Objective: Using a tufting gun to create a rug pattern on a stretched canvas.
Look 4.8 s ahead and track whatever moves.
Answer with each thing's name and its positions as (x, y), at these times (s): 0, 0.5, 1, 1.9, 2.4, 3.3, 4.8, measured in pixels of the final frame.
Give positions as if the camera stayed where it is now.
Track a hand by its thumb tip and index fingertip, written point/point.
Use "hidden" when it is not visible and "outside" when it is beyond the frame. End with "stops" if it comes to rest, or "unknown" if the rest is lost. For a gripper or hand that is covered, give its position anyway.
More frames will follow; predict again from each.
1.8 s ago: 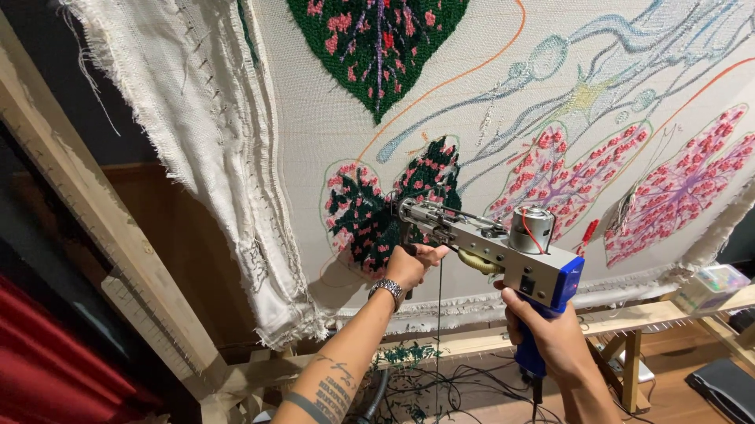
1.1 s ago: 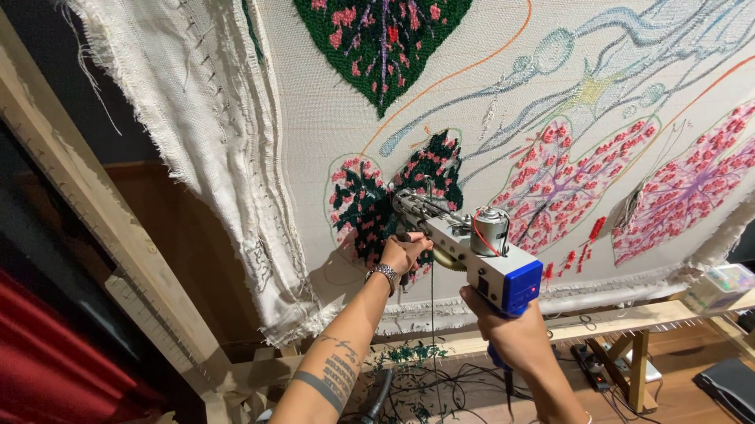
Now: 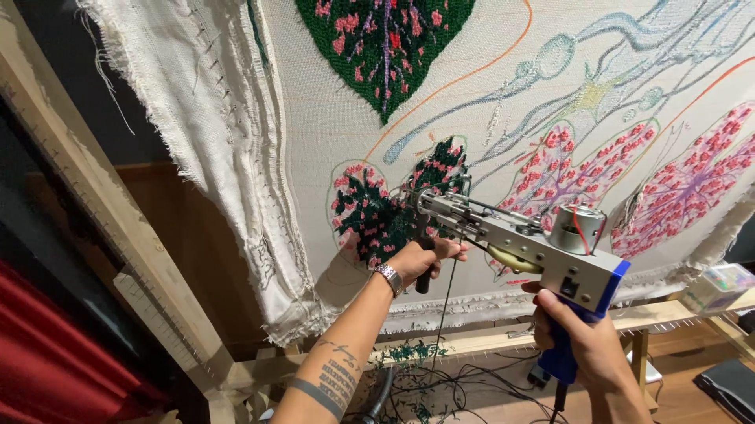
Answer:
silver and blue tufting gun: (538, 256) (523, 255) (511, 253) (474, 249) (480, 249) (546, 248) (487, 248)
dark green yarn strand: (445, 306) (449, 312) (441, 310) (431, 302) (421, 302) (445, 308) (433, 304)
left hand: (456, 243)/(464, 250) (452, 266)/(456, 270) (451, 256)/(454, 261) (431, 241)/(431, 244) (431, 237)/(430, 247) (454, 260)/(464, 256) (440, 244)/(439, 256)
right hand: (543, 296)/(530, 294) (530, 299)/(527, 299) (512, 291)/(508, 289) (463, 286)/(471, 291) (467, 285)/(473, 297) (553, 291)/(538, 287) (478, 288)/(483, 291)

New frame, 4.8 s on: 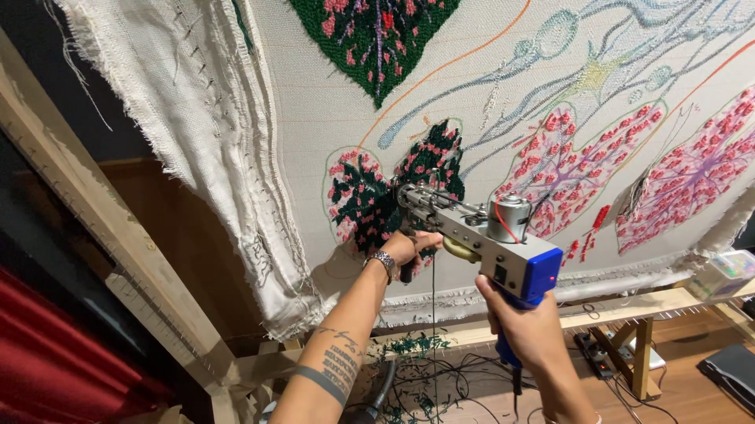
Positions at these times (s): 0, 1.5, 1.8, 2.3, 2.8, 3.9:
silver and blue tufting gun: (488, 240) (539, 251) (563, 250) (559, 248) (550, 252) (508, 244)
dark green yarn strand: (434, 297) (456, 303) (461, 305) (461, 304) (456, 308) (444, 302)
left hand: (440, 236)/(440, 248) (455, 245)/(465, 251) (458, 251)/(468, 248) (467, 252)/(474, 246) (455, 255)/(468, 257) (449, 236)/(456, 244)
right hand: (479, 283)/(485, 285) (546, 295)/(538, 289) (568, 296)/(548, 293) (563, 295)/(542, 286) (556, 297)/(540, 298) (505, 287)/(508, 296)

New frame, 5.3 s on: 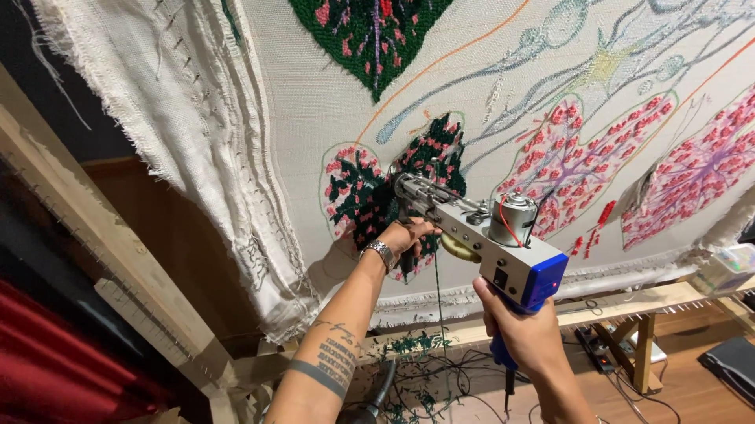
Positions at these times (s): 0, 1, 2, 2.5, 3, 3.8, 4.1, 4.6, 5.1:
silver and blue tufting gun: (491, 240) (535, 249) (590, 260) (596, 261) (560, 268) (572, 269) (578, 269) (579, 257) (511, 191)
dark green yarn strand: (439, 294) (457, 323) (484, 336) (484, 336) (484, 336) (467, 336) (461, 340) (470, 345) (427, 360)
left hand: (432, 224)/(435, 231) (457, 243)/(464, 245) (398, 196)/(409, 202) (395, 207)/(386, 184) (396, 182)/(394, 179) (470, 256)/(465, 260) (478, 264)/(474, 267) (473, 260)/(471, 262) (426, 243)/(437, 236)
right hand: (478, 286)/(489, 304) (539, 301)/(542, 308) (599, 310)/(570, 303) (605, 314)/(573, 306) (568, 323)/(547, 317) (589, 319)/(559, 315) (598, 318)/(562, 312) (614, 311)/(565, 297) (580, 230)/(508, 227)

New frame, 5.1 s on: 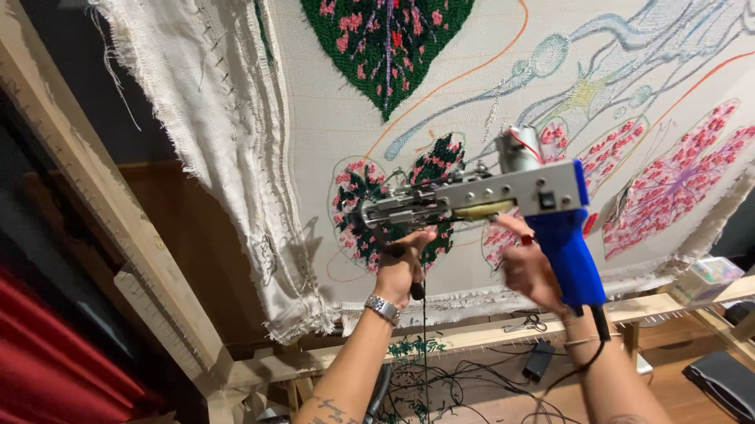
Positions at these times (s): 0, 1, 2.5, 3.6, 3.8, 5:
silver and blue tufting gun: (495, 192) (328, 149) (512, 244) (499, 253) (499, 252) (462, 251)
dark green yarn strand: (425, 313) (472, 264) (424, 314) (431, 294) stops
left hand: (421, 238)/(431, 233) (284, 217)/(291, 210) (429, 254)/(433, 259) (426, 242)/(418, 251) (425, 243)/(418, 249) (401, 231)/(383, 244)
right hand: (553, 222)/(493, 222) (600, 215)/(586, 236) (525, 294)/(513, 288) (504, 302)/(506, 294) (500, 300)/(504, 292) (462, 296)/(463, 281)

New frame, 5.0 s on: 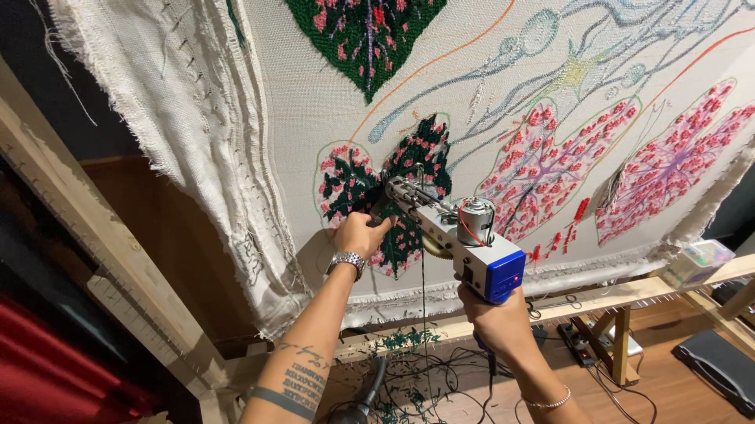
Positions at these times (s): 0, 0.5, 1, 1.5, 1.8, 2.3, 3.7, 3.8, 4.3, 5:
silver and blue tufting gun: (460, 240) (462, 240) (485, 237) (538, 243) (540, 243) (510, 241) (493, 234) (487, 236) (470, 239) (488, 254)
dark green yarn strand: (423, 294) (423, 294) (423, 294) (444, 308) (450, 309) (431, 307) (425, 302) (424, 299) (419, 288) (427, 288)
left hand: (395, 220)/(377, 235) (395, 217)/(374, 236) (407, 220)/(393, 235) (457, 241)/(459, 245) (457, 252)/(453, 252) (444, 253)/(440, 258) (434, 252)/(428, 257) (435, 247)/(428, 254) (422, 230)/(414, 239) (428, 238)/(429, 239)
right hand: (461, 288)/(462, 272) (463, 289)/(465, 275) (482, 288)/(487, 277) (541, 301)/(533, 281) (544, 301)/(535, 281) (517, 296)/(511, 280) (494, 288)/(492, 276) (488, 287)/(488, 281) (464, 286)/(466, 276) (482, 307)/(483, 298)

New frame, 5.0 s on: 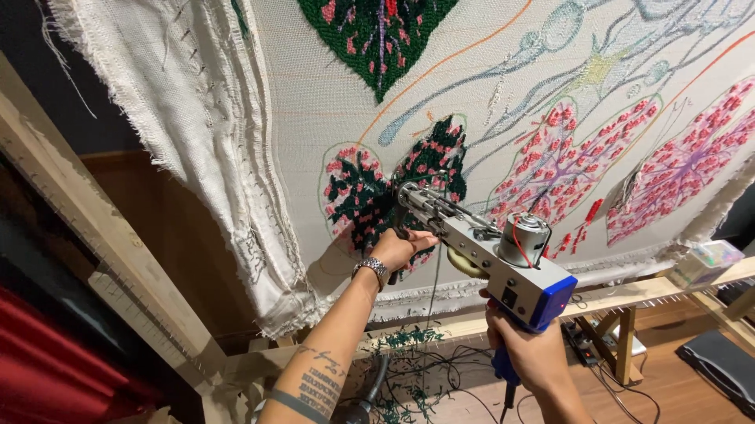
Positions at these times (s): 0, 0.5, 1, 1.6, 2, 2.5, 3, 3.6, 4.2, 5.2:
silver and blue tufting gun: (495, 256) (487, 245) (485, 239) (536, 253) (568, 256) (561, 268) (547, 262) (552, 259) (532, 248) (507, 241)
dark green yarn strand: (434, 294) (443, 295) (435, 289) (442, 299) (464, 303) (466, 306) (466, 306) (453, 307) (455, 303) (445, 297)
left hand: (433, 238)/(434, 238) (430, 230)/(431, 231) (426, 225)/(426, 224) (451, 243)/(458, 245) (463, 247)/(469, 241) (390, 197)/(394, 168) (395, 217)/(391, 203) (465, 252)/(463, 256) (462, 248)/(456, 246) (452, 242)/(448, 244)
right hand: (489, 311)/(490, 302) (479, 299)/(478, 288) (477, 294)/(475, 285) (538, 312)/(531, 298) (562, 315)/(552, 298) (563, 324)/(552, 304) (549, 318)/(543, 305) (553, 321)/(538, 302) (533, 305)/(524, 288) (507, 296)/(508, 287)

